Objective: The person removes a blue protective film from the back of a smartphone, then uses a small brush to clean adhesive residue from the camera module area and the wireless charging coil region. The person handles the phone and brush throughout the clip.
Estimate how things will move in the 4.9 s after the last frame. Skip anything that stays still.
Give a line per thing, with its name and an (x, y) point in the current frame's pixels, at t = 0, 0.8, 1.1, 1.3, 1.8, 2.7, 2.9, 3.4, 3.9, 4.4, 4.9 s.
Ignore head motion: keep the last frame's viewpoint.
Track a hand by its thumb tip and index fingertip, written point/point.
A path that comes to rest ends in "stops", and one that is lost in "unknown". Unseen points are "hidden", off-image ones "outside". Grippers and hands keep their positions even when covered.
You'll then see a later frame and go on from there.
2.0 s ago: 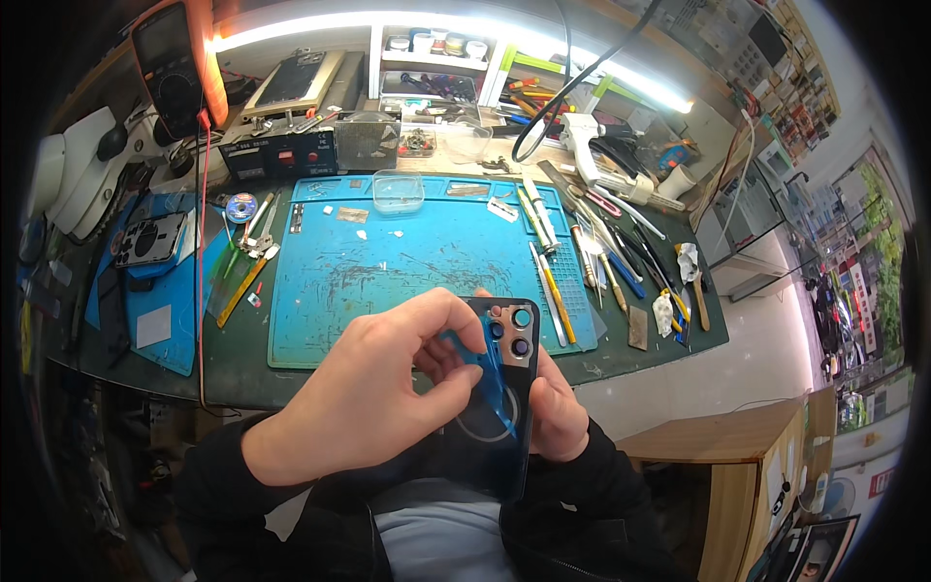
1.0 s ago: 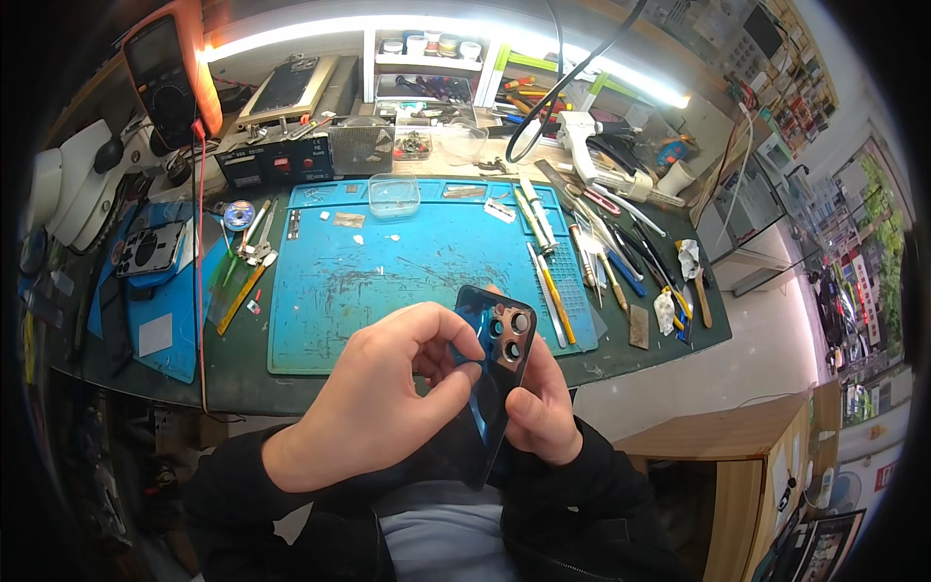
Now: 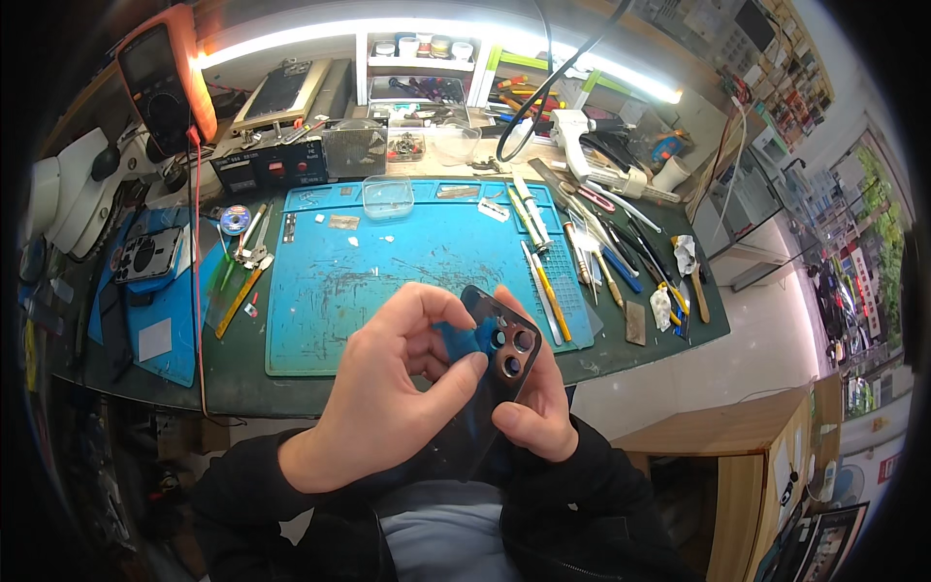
black phone back glass with silver ring: (480, 390) (478, 385) (484, 390) (483, 390) (479, 390) (479, 392) (477, 390) (478, 391) (490, 356) stops
blue protective film: (468, 346) (462, 345) (450, 351) (448, 350) (440, 348) (460, 363) (454, 345) (457, 327) (497, 326) (488, 333) (488, 336)
left hand: (478, 365)/(462, 324) (472, 347)/(463, 329) (463, 343)/(461, 336) (464, 345)/(465, 338) (450, 348)/(462, 343) (469, 338)/(466, 327) (464, 333)/(465, 318) (479, 341)/(472, 297) (500, 402)/(481, 395) (487, 397)/(467, 393) (486, 399)/(466, 397)
right hand: (491, 414)/(493, 287) (479, 425)/(480, 302) (470, 433)/(474, 307) (468, 433)/(473, 309) (467, 434)/(472, 310) (486, 422)/(479, 300) (484, 422)/(477, 300) (483, 409)/(485, 278) (517, 347)/(502, 264) (495, 388)/(480, 279) (510, 383)/(479, 280)

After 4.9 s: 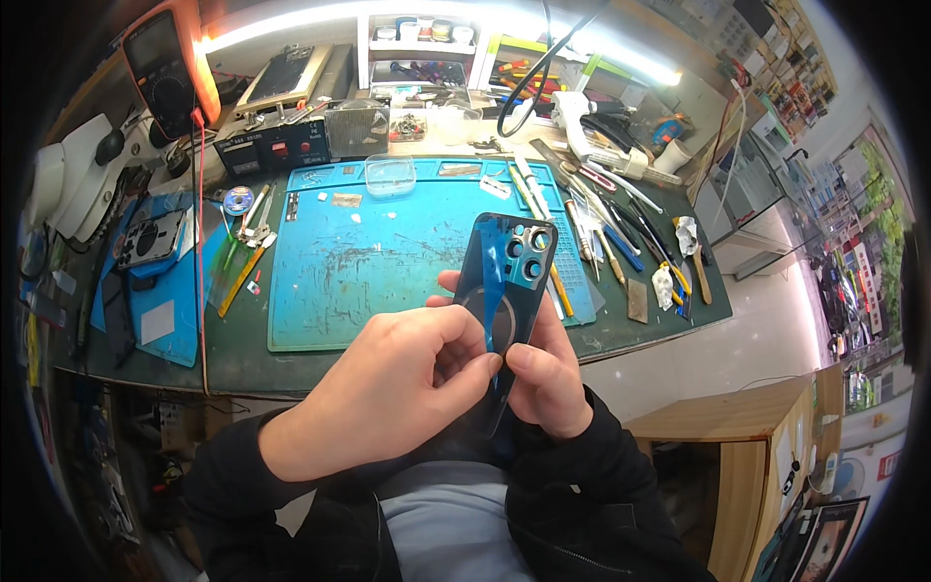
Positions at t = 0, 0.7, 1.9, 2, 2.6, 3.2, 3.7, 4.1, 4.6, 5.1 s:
blue protective film: (490, 306) (486, 307) (489, 301) (488, 300) (493, 311) (499, 331) (501, 328) (501, 333) (499, 332) (490, 331)
left hand: (488, 369)/(468, 368) (480, 361)/(466, 360) (473, 398)/(481, 354) (472, 399)/(482, 355) (471, 396)/(472, 376) (473, 418)/(477, 374) (464, 395)/(472, 345) (449, 373)/(464, 363) (439, 366)/(465, 354) (441, 361)/(469, 344)
right hand: (512, 350)/(481, 252) (515, 341)/(482, 250) (524, 338)/(484, 250) (524, 338)/(484, 251) (529, 330)/(471, 262) (534, 325)/(484, 255) (536, 332)/(474, 267) (543, 323)/(480, 262) (547, 322)/(473, 277) (550, 332)/(464, 294)

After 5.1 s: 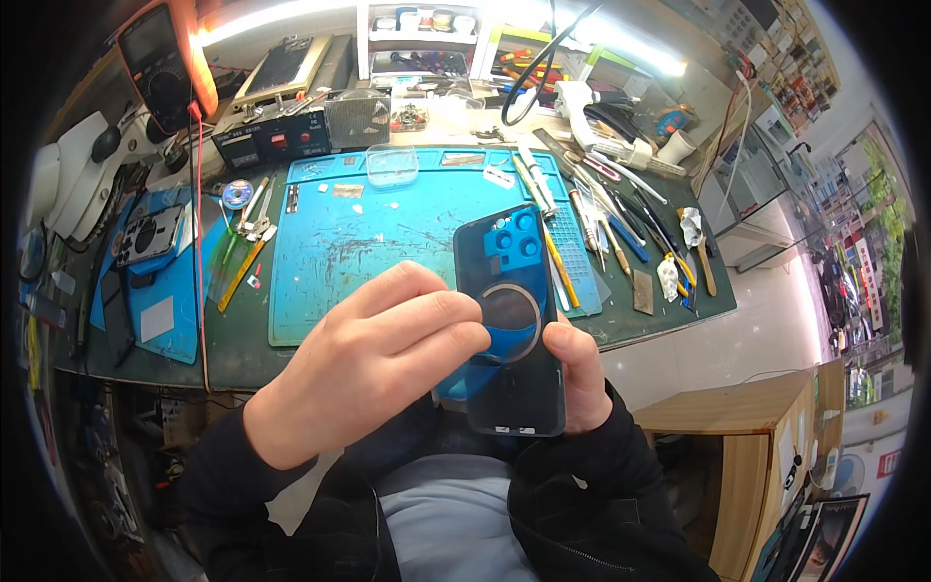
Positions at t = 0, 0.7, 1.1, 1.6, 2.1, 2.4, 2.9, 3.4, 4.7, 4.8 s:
black phone back glass with silver ring: (509, 323) (524, 332) (520, 342) (515, 347) (534, 340) (542, 336) (532, 340) (536, 339) (532, 344) (533, 346)
blue protective film: (496, 323) (465, 273) (484, 259) (503, 279) (513, 262) (529, 260) (527, 272) (532, 258) (504, 222) (505, 222)
left hand: (446, 354)/(475, 337) (413, 244)/(433, 236) (453, 235)/(468, 224) (483, 231)/(500, 217) (493, 260)/(507, 212) (490, 331)/(481, 257) (473, 296)/(470, 278) (474, 259)/(476, 250) (459, 195)/(461, 188) (460, 195)/(461, 188)
right hand: (558, 324)/(469, 285) (566, 323)/(489, 288) (567, 318)/(482, 301) (559, 316)/(477, 318) (577, 311)/(495, 310) (582, 312)/(510, 307) (569, 319)/(498, 304) (576, 316)/(502, 299) stops

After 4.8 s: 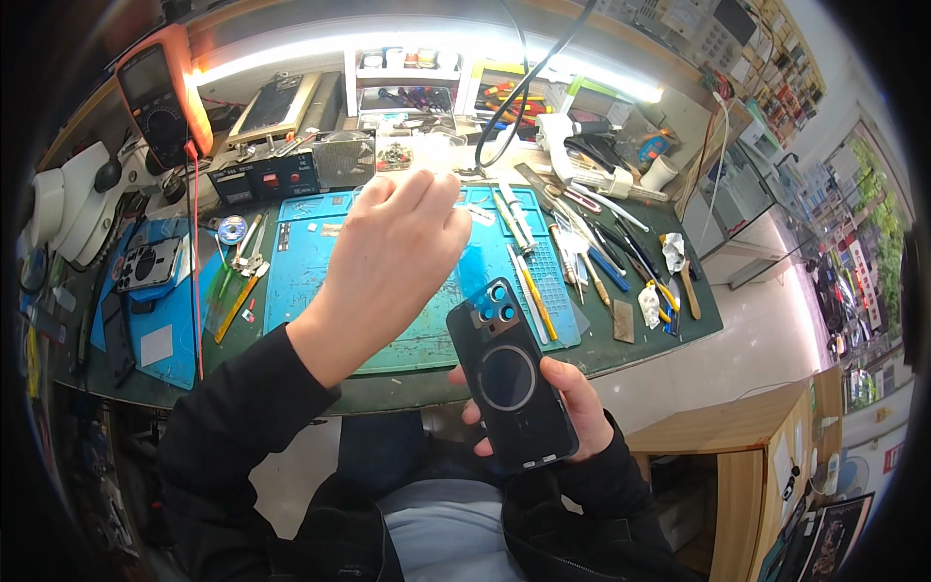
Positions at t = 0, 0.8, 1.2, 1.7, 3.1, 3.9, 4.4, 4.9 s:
black phone back glass with silver ring: (508, 378) (537, 390) (617, 390) (648, 398) (575, 395) (550, 393) (487, 423) (314, 361)
blue protective film: (474, 265) (327, 260) (446, 314) (629, 215) (621, 234) stops
left hand: (436, 237)/(437, 231) (328, 296)/(327, 274) (475, 314)/(471, 332) (614, 238)/(598, 236) (530, 334)/(528, 335) (504, 334)/(508, 328) (443, 353)/(454, 337) (283, 342)/(300, 323)
right hand: (547, 348)/(474, 337) (585, 369)/(488, 362) (650, 383)/(578, 356) (667, 398)/(606, 368) (609, 390)/(523, 378) (573, 373)/(506, 375) (510, 379)/(493, 397) (516, 362)/(494, 347)

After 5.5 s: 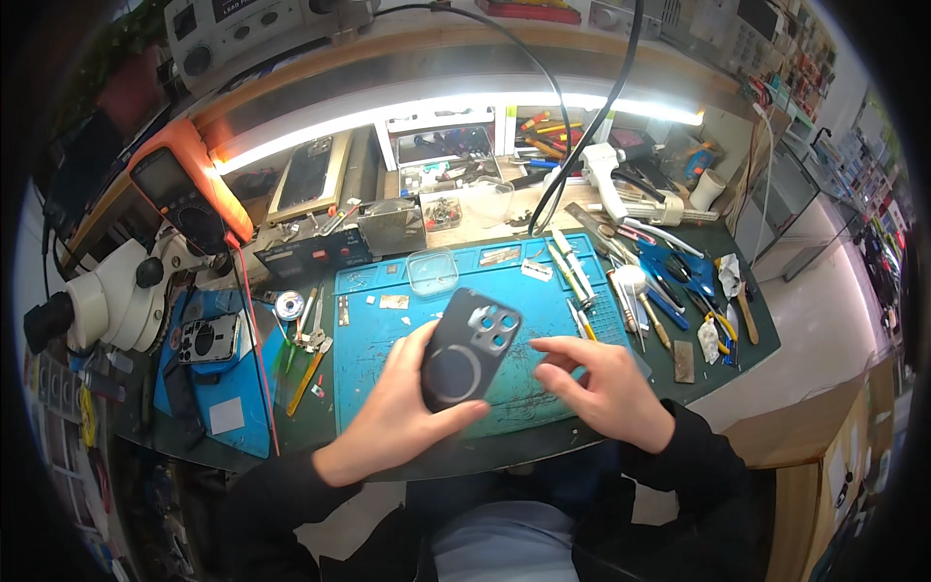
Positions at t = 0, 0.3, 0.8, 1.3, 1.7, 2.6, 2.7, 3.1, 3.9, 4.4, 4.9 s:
black phone back glass with silver ring: (460, 361) (513, 311) (506, 252) stops
worn black phone back cover with metal camera plate: (305, 173) (305, 173) (306, 172) (306, 172) (293, 169) (452, 406) (474, 395) (472, 386) stops
gold-handled scraper tool: (586, 326) (586, 326) (586, 326) (586, 326) (600, 355) (638, 337) (652, 366) (608, 435) (578, 436) (576, 432) (630, 364)
left hand: (483, 412)/(442, 323) (486, 350)/(435, 281) (322, 181)/(289, 161) (318, 186)/(282, 180) (313, 188)/(294, 186) (416, 424)/(425, 389) (428, 404)/(437, 367) (383, 396)/(381, 367) (402, 412)/(398, 388) (404, 412)/(398, 385) (452, 433)/(418, 374)
right hand: (543, 377)/(534, 345) (528, 314)/(523, 306) (522, 246)/(530, 241) (574, 256)/(584, 253) (584, 343)/(605, 344) (638, 335)/(637, 301) (657, 358)/(648, 331) (582, 452)/(580, 429) (557, 451)/(546, 424) (555, 450)/(546, 422) (641, 362)/(628, 342)

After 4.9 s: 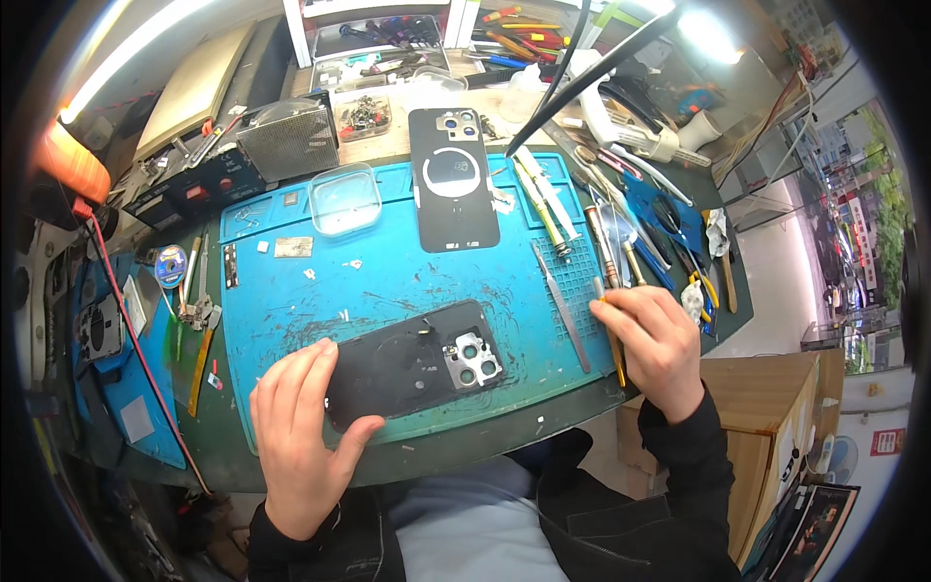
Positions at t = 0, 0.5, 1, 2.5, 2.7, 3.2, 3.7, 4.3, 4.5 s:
gold-handled scraper tool: (612, 338) (637, 330) (544, 446) (538, 436) (541, 435) (540, 438) (569, 389) (571, 381) (579, 378)
left hand: (383, 422)/(330, 352) (375, 426)/(340, 362) (424, 413)/(430, 375) (444, 396)/(459, 356) (446, 396)/(462, 358) (412, 391)/(437, 344) (382, 415)/(378, 324) (398, 408)/(424, 372) (403, 406)/(425, 356)
right hand: (617, 326)/(605, 302) (640, 316)/(624, 285) (501, 441)/(493, 409) (494, 442)/(491, 406) (497, 441)/(496, 405) (496, 442)/(497, 405) (519, 400)/(528, 339) (522, 387)/(522, 315) (529, 384)/(528, 317)

